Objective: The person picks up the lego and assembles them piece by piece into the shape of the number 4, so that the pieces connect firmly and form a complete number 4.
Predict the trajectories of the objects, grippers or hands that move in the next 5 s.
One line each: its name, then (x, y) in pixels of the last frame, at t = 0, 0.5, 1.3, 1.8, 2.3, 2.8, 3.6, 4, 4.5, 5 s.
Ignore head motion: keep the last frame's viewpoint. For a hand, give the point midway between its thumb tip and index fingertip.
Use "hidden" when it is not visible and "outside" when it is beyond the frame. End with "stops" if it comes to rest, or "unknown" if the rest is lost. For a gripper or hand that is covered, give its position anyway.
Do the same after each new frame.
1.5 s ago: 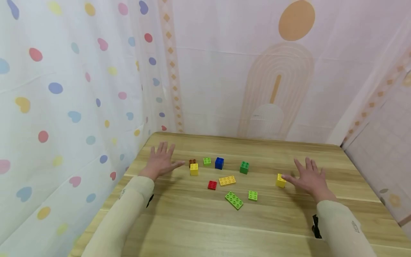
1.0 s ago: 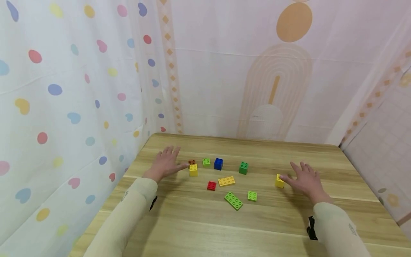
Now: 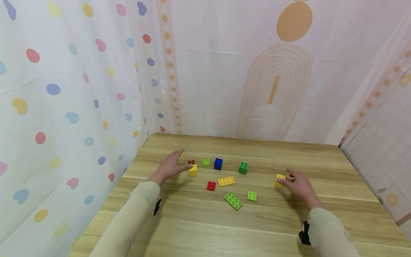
yellow square brick: (193, 171) (193, 171) (193, 170) (194, 170) (194, 170) (197, 169) (210, 167) (221, 168) (235, 169) (242, 171)
yellow square brick: (280, 181) (280, 181) (280, 181) (278, 180) (270, 180) (259, 180) (247, 180) (244, 180) stops
left hand: (179, 157) (181, 158) (182, 165) (183, 168) (183, 169) (186, 166) (200, 165) (210, 166) (224, 167) (231, 170)
right hand: (272, 174) (272, 176) (271, 179) (268, 179) (260, 179) (249, 178) (237, 178) (234, 178) stops

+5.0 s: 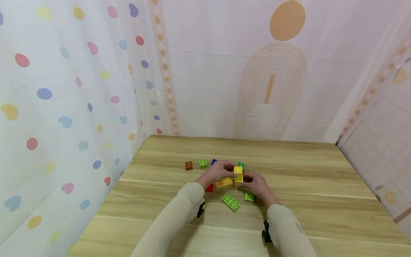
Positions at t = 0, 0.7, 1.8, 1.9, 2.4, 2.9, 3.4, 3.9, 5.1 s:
left hand: (228, 171) (229, 172) (230, 174) (230, 174) (228, 175) (214, 174) (213, 178) stops

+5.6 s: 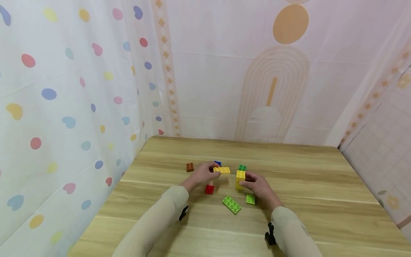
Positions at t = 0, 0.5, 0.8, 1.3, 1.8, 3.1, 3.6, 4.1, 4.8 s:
long yellow plate: (222, 170) (229, 167) (234, 168) (236, 171) stops
left hand: (211, 171) (218, 167) (223, 169) (225, 171) (226, 172) (226, 173) (226, 173) (223, 172) (214, 178)

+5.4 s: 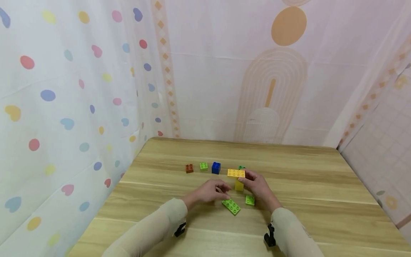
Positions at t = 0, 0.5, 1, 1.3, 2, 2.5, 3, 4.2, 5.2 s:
long lime green plate: (231, 206) (233, 207) (233, 206) (232, 206) (229, 197) (220, 184) (217, 171) (228, 171) (228, 171)
left hand: (220, 192) (223, 197) (221, 200) (221, 204) (218, 196) (210, 185) (207, 173) (218, 170) (218, 171)

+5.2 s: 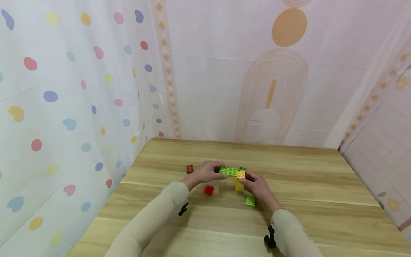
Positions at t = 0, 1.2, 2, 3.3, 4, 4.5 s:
small red square plate: (209, 190) (209, 190) (209, 190) (209, 190) (211, 183) (216, 177)
left hand: (218, 172) (210, 170) (199, 180) (199, 189) (202, 184) (206, 177)

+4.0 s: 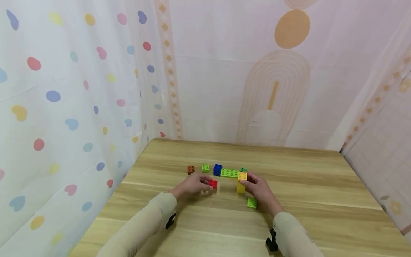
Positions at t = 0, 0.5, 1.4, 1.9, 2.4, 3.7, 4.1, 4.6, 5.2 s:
small red square plate: (213, 184) (217, 179) (223, 179) stops
left hand: (203, 185) (208, 178) (213, 175) (215, 174) (216, 169) stops

